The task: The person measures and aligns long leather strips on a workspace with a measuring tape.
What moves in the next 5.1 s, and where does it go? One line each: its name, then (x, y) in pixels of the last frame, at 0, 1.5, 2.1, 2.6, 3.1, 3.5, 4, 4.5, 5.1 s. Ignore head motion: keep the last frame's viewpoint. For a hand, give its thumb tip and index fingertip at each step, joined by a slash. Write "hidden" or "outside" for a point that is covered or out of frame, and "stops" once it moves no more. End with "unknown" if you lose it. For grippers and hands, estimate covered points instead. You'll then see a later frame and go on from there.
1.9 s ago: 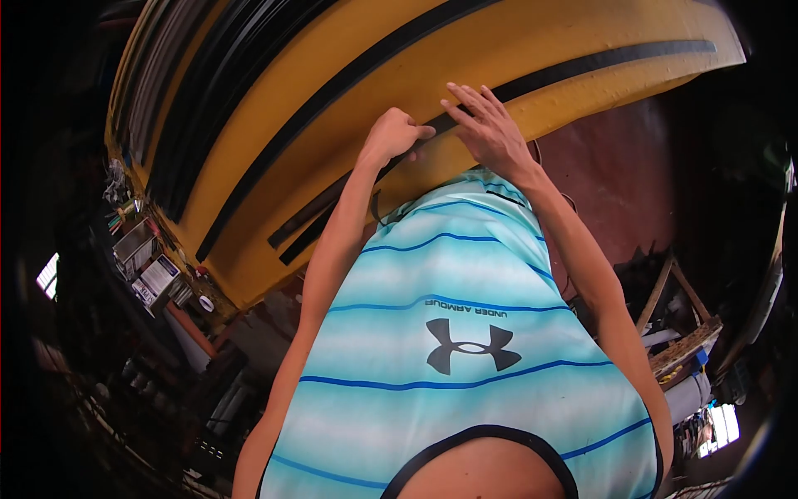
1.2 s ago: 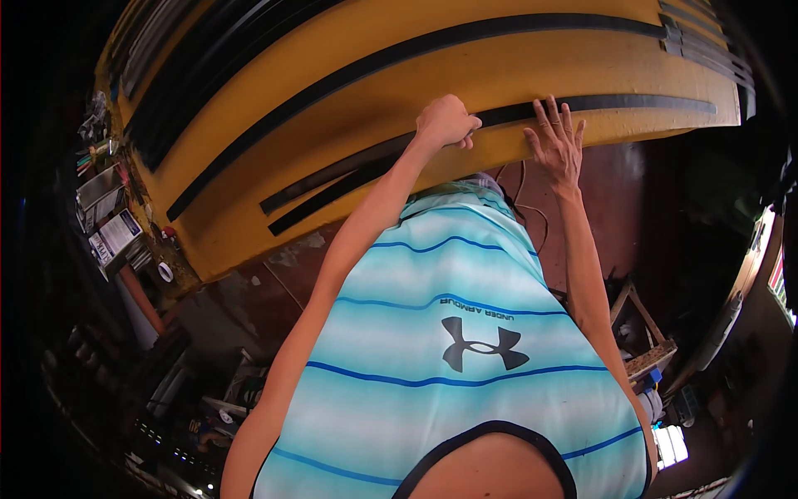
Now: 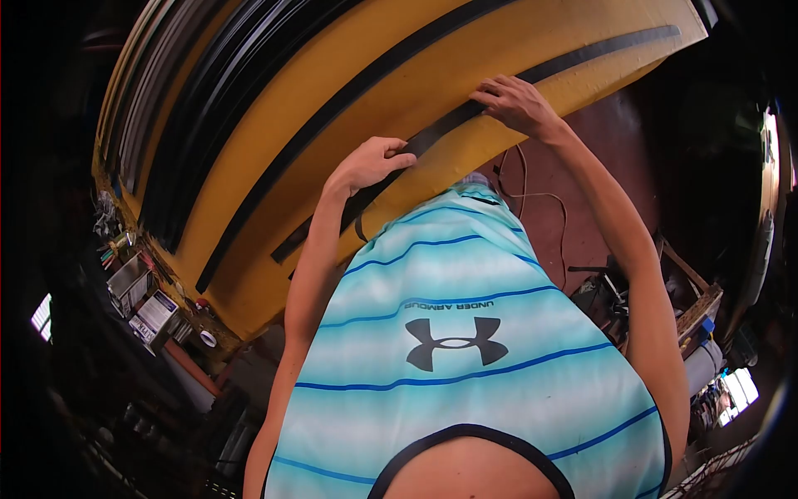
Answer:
long black leather strip: (439, 127) (426, 137) (422, 140) (437, 127) (477, 106) (484, 110) (448, 136) (438, 132) (438, 132)
left hand: (414, 158)/(411, 159) (412, 141)/(411, 158) (387, 171)/(377, 173) (431, 147)/(418, 164) (512, 83)/(503, 100) (527, 81)/(515, 95) (464, 116)/(462, 137) (386, 239)/(381, 235) (348, 264)/(335, 273)
right hand: (487, 112)/(471, 94) (428, 149)/(466, 95) (424, 142)/(464, 92) (424, 135)/(479, 92) unknown

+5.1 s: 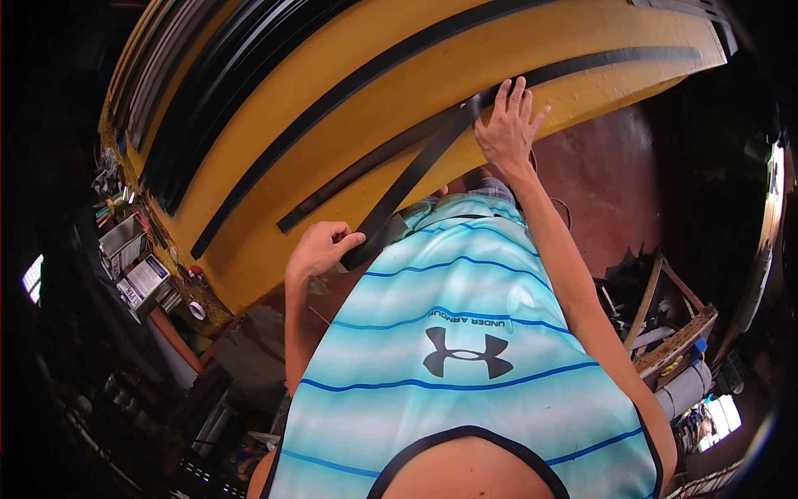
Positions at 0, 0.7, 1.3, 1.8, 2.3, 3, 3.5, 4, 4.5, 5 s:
left hand: (361, 236)/(346, 245) (360, 251)/(350, 250) (457, 113)/(446, 121) (449, 120)/(435, 125) (451, 122)/(436, 131) stops
right hand: (473, 112)/(510, 80) (474, 115)/(505, 83) (491, 115)/(506, 82) (482, 105)/(477, 94) (483, 107)/(474, 97) (478, 106)/(474, 97) (473, 110)/(474, 97) stops

